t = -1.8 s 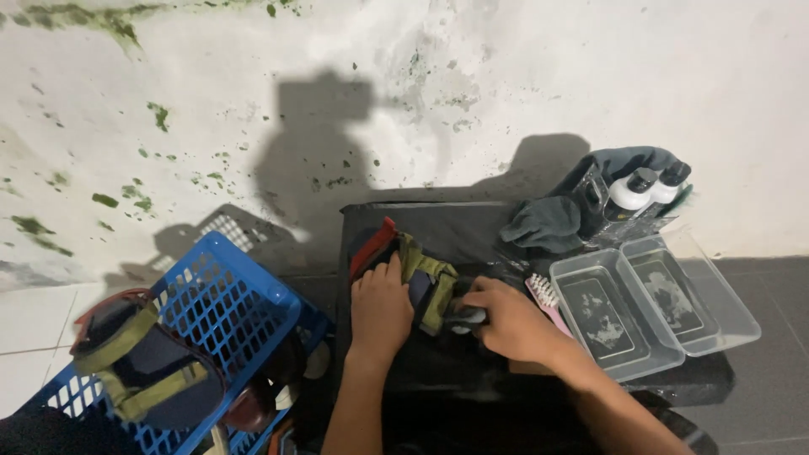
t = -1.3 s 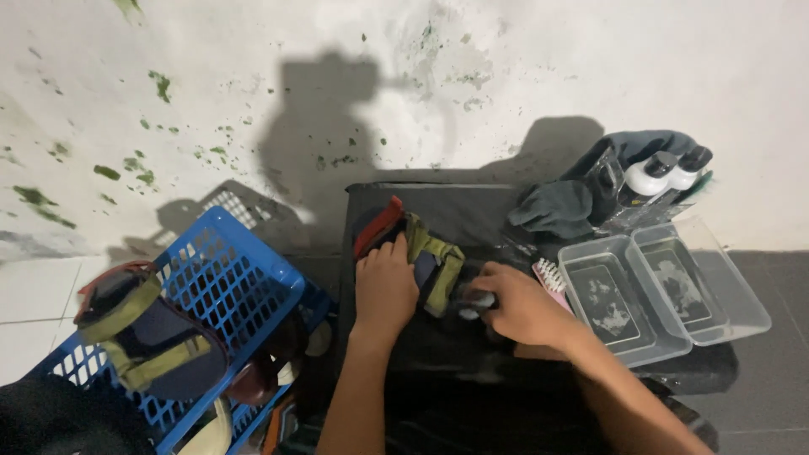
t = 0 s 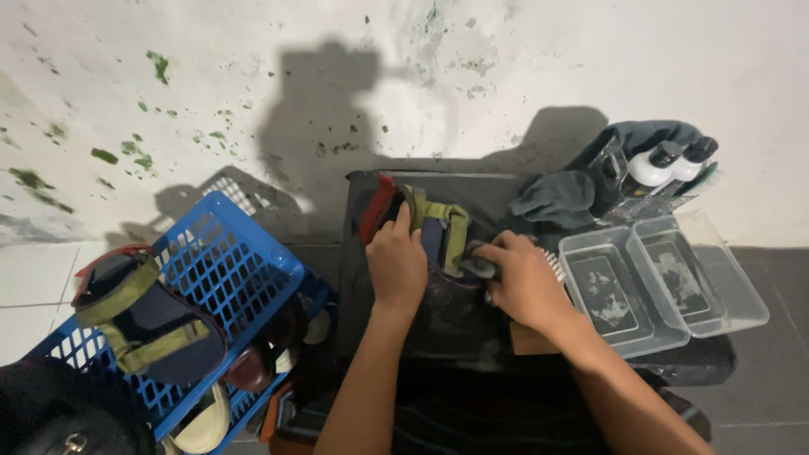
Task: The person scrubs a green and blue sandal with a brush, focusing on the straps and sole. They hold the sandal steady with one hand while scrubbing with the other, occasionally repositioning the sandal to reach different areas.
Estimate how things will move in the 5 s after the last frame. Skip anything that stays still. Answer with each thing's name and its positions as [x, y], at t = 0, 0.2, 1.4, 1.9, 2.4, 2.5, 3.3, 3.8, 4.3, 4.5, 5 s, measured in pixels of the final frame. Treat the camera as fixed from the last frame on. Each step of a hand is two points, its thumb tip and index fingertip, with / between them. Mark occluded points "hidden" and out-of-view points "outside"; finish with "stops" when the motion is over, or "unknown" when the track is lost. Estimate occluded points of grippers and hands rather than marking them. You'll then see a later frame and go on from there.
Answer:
grey cleaning cloth with yellow patches: [480, 267] [483, 257] [463, 272] [483, 260] [481, 279] [488, 258] [478, 282] [482, 264] [483, 253] [480, 259] [477, 252]
left hand: [416, 234]/[404, 207] [418, 239]/[403, 203] [430, 261]/[407, 205] stops
right hand: [493, 283]/[478, 259] [497, 277]/[484, 257] [464, 277]/[450, 258] [493, 275]/[484, 259] [485, 286]/[478, 271] [499, 274]/[499, 256] [485, 291]/[475, 273] [491, 278]/[490, 257] [495, 270]/[493, 244] [488, 275]/[485, 254] [490, 270]/[482, 244]

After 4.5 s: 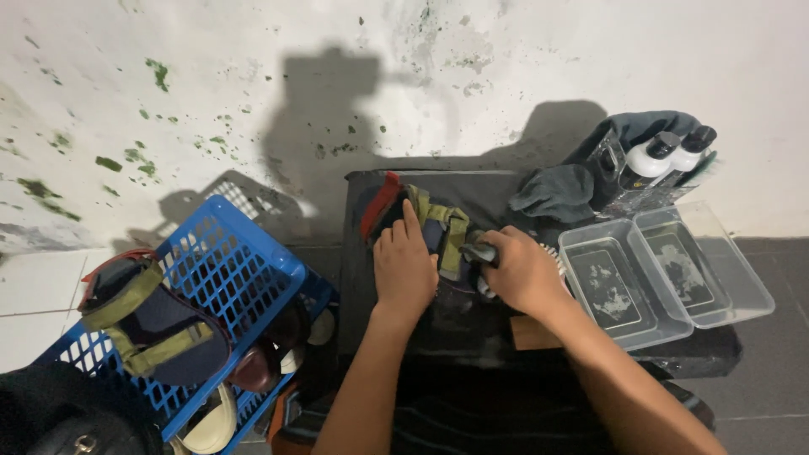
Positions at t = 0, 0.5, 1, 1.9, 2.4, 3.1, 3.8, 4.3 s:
grey cleaning cloth with yellow patches: [479, 255] [476, 248] [471, 243] [487, 284] [483, 274] [473, 273] [472, 263] [470, 275]
left hand: [434, 258]/[406, 204] [430, 257]/[403, 202] [426, 254]/[398, 201] [435, 228]/[410, 206] [426, 227]/[403, 204] [417, 231]/[405, 225] [414, 230]/[408, 223] [421, 217]/[405, 212]
right hand: [486, 270]/[483, 250] [489, 266]/[480, 240] [489, 262]/[483, 238] [496, 270]/[508, 277] [502, 265]/[483, 238] [483, 271]/[483, 266] [475, 252]/[475, 236] [475, 253]/[484, 236]

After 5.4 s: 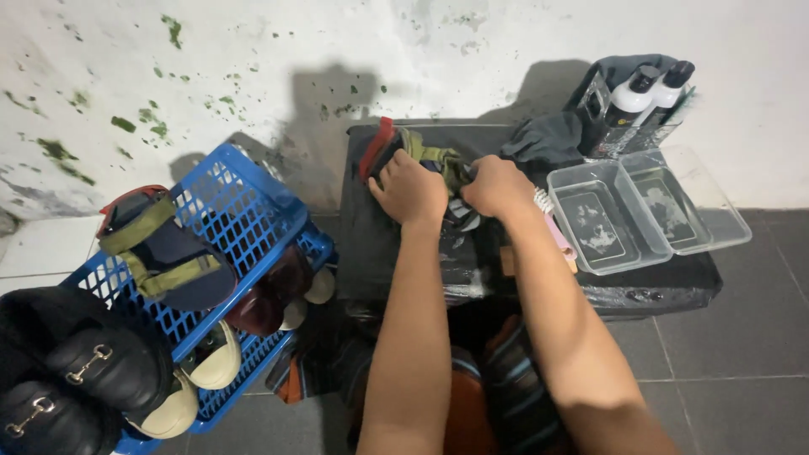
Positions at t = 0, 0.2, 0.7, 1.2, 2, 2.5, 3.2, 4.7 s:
navy sandal with green straps and red heel strap: [430, 166] [429, 165] [431, 170] [432, 168] [429, 169] [430, 170] [429, 172] [419, 181]
grey cleaning cloth with yellow patches: [463, 209] [465, 216] [472, 192] [471, 210] [467, 208] [467, 204] [469, 198] [427, 197]
left hand: [410, 166]/[402, 156] [412, 164]/[401, 155] [416, 162]/[400, 151] [422, 161]/[401, 152] [421, 164]/[401, 151] [419, 165]/[401, 153] [420, 165]/[403, 156] [410, 149]/[410, 147]
right hand: [468, 190]/[478, 174] [472, 202]/[474, 190] [478, 185]/[484, 165] [468, 198]/[476, 181] [468, 199]/[469, 181] [466, 196]/[474, 180] [473, 190]/[478, 177] [440, 184]/[432, 168]

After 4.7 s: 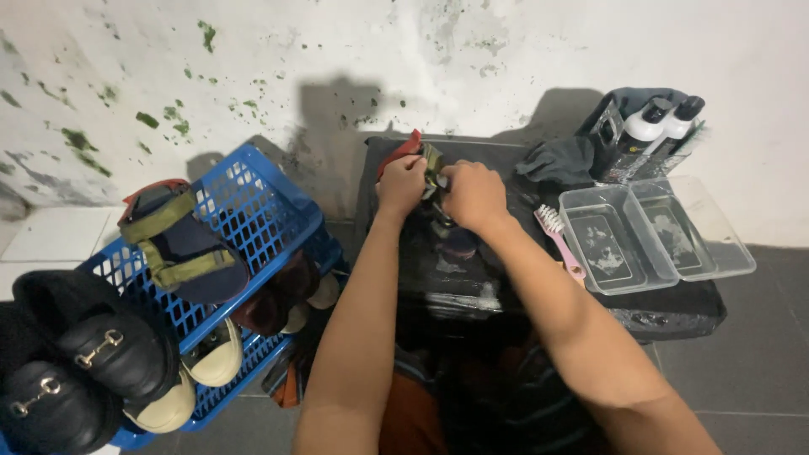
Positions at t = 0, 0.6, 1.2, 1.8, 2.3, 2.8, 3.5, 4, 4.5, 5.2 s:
right hand: [453, 196]/[446, 181] [441, 213]/[437, 201] [435, 214]/[433, 203] [452, 199]/[439, 184] [437, 202]/[426, 190] [433, 217]/[434, 189] [425, 210]/[417, 198] [441, 199]/[434, 181] [453, 221]/[447, 194] [451, 228]/[445, 201]

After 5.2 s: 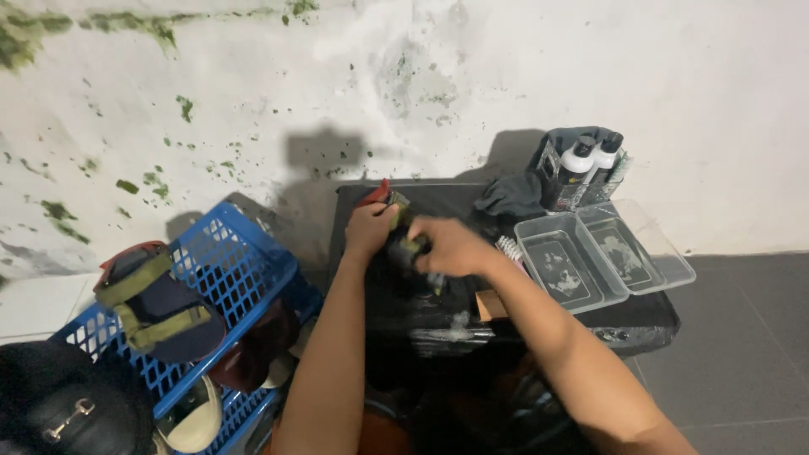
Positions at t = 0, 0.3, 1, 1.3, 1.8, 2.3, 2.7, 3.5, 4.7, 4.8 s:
grey cleaning cloth with yellow patches: [412, 253] [411, 250] [409, 258] [412, 262] [402, 259] [427, 225] [399, 223] [413, 256] [404, 243] [402, 241]
right hand: [416, 265]/[410, 240] [416, 256]/[410, 232] [412, 262]/[412, 244] [412, 268]/[409, 245] [409, 274]/[404, 254] [435, 240]/[437, 219] [404, 243]/[406, 216] [399, 247]/[406, 235] [403, 251]/[408, 236] [408, 252]/[411, 247]

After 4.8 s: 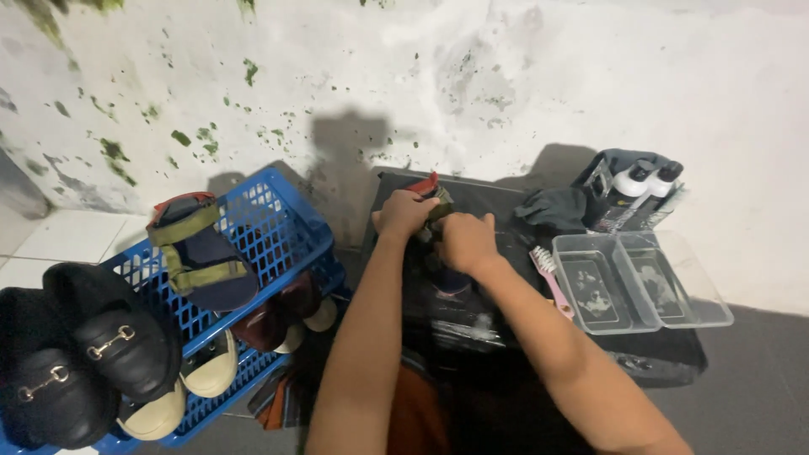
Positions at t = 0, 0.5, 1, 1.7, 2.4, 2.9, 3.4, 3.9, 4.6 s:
grey cleaning cloth with yellow patches: [435, 231] [436, 233] [436, 240] [461, 227] [459, 251] [466, 265] [466, 274] [466, 266] [477, 255]
left hand: [439, 202]/[427, 205] [439, 198]/[423, 205] [438, 203]/[422, 210] [434, 205]/[421, 209] [422, 205]/[425, 212] stops
right hand: [439, 243]/[442, 239] [445, 241]/[445, 244] [444, 241]/[444, 244] [467, 234]/[467, 227] [463, 256]/[468, 246] [472, 267]/[475, 252] [469, 276]/[467, 263] [472, 268]/[471, 257] [488, 261]/[481, 250]

